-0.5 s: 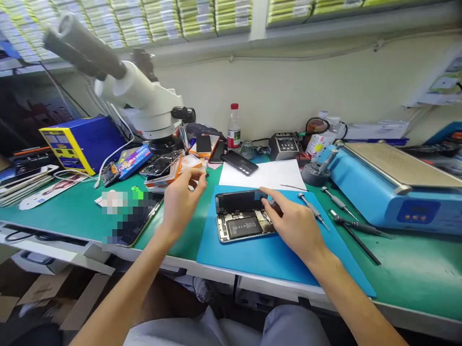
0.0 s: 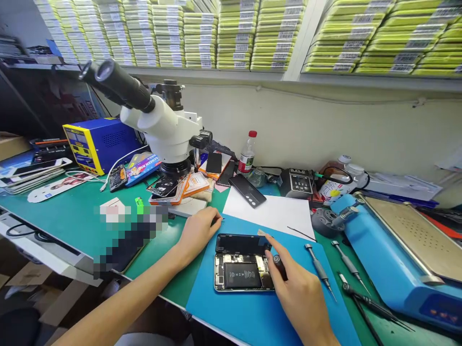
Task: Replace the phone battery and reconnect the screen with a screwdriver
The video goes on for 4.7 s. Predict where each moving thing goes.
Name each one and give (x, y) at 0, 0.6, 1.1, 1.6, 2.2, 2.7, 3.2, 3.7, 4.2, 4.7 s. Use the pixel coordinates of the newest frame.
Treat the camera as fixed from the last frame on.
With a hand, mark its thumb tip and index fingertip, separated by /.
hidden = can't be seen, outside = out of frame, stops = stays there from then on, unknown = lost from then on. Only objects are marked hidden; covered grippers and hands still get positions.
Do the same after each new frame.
opened smartphone with attached black screen: (243, 264) (243, 261) (256, 264) (257, 265) (252, 264) stops
gray precision screwdriver: (280, 267) (280, 265) (281, 264) (327, 262) (289, 240) (274, 251) stops
left hand: (220, 217)/(220, 221) (217, 216)/(218, 218) (249, 258)/(254, 253) (247, 262)/(250, 262) (245, 264)/(245, 263) stops
right hand: (270, 255)/(266, 233) (268, 256)/(265, 233) (272, 254)/(266, 235) (325, 251)/(335, 225) (283, 243)/(303, 223) (265, 250)/(277, 231) (261, 251)/(270, 230) (263, 256)/(274, 236) stops

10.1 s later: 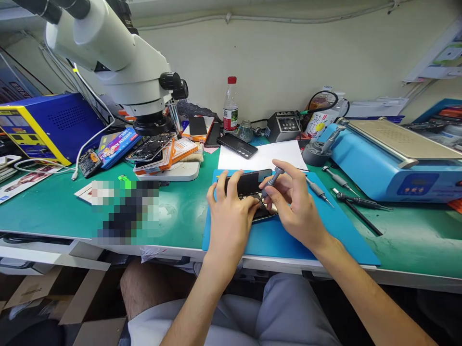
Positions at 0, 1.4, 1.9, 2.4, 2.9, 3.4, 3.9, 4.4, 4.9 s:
gray precision screwdriver: (272, 180) (267, 174) (263, 177) (268, 174) (278, 177) (278, 172) stops
right hand: (268, 188)/(271, 161) (261, 182)/(263, 161) (267, 182)/(259, 160) (273, 180)/(266, 158) (271, 178)/(280, 156) (272, 178)/(279, 155) (270, 179)/(273, 157) stops

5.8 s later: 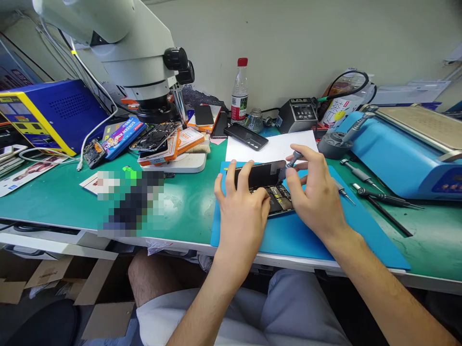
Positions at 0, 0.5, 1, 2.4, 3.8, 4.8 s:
opened smartphone with attached black screen: (269, 189) (271, 190) (272, 190) (264, 198) (262, 199) (263, 195)
gray precision screwdriver: (292, 161) (305, 161) (313, 165) (327, 173) (322, 177) (334, 171)
left hand: (266, 196)/(265, 198) (269, 193)/(269, 195) (267, 192)/(270, 193) (246, 167)/(247, 168) (232, 158)/(244, 162) (259, 166)/(266, 176)
right hand: (293, 172)/(289, 145) (294, 170)/(303, 142) (293, 176)/(301, 149) (292, 179)/(285, 171) (291, 178)/(286, 176) (318, 172)/(319, 159)

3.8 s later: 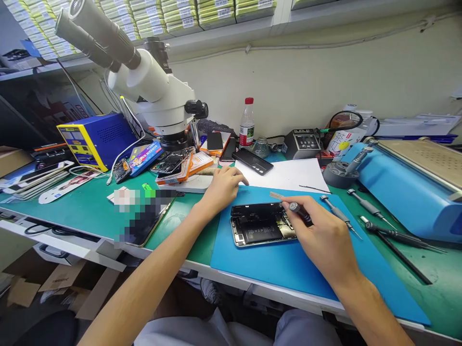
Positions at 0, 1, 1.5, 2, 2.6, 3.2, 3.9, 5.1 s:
opened smartphone with attached black screen: (261, 225) (261, 221) (258, 219) (254, 217) stops
gray precision screwdriver: (300, 212) (322, 204) (329, 223) stops
left hand: (236, 182)/(247, 187) (257, 194)/(265, 202) (255, 190)/(259, 202) (253, 188)/(259, 199) (255, 188)/(258, 199) (251, 190)/(260, 195) stops
right hand: (288, 206)/(283, 204) (316, 202)/(318, 189) (291, 208)/(281, 208) (281, 211)/(274, 215) (281, 209)/(276, 216) (281, 210)/(272, 209) (277, 211)/(272, 214) (278, 217)/(271, 212)

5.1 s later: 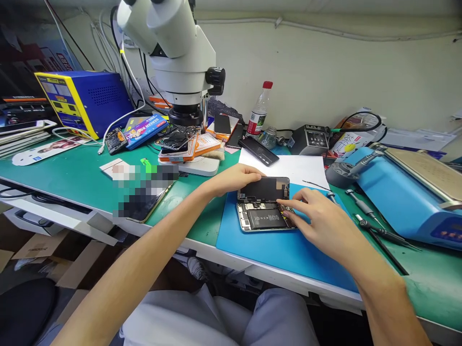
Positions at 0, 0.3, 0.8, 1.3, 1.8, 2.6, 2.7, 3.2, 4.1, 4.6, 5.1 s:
opened smartphone with attached black screen: (263, 205) (264, 206) (269, 208) (278, 219) (272, 211) (260, 202) stops
thin metal connector cover plate: (280, 207) (282, 207) (314, 180) (271, 181) hidden hidden hidden hidden hidden hidden hidden
left hand: (261, 178)/(270, 183) (262, 178)/(271, 183) (274, 194)/(279, 195) (275, 229)/(281, 212) (278, 191)/(278, 192) (272, 174)/(266, 187) (272, 174)/(265, 187) (272, 172)/(263, 187) (272, 167)/(269, 186) (273, 170)/(270, 187) (264, 162)/(268, 184)
right hand: (286, 209)/(278, 202) (285, 208)/(282, 207) (314, 175)/(314, 175) (272, 178)/(270, 177) (330, 155)/(315, 154) (267, 208)/(262, 210) (267, 208)/(262, 210) (265, 207)/(262, 209) (273, 213)/(263, 214) stops

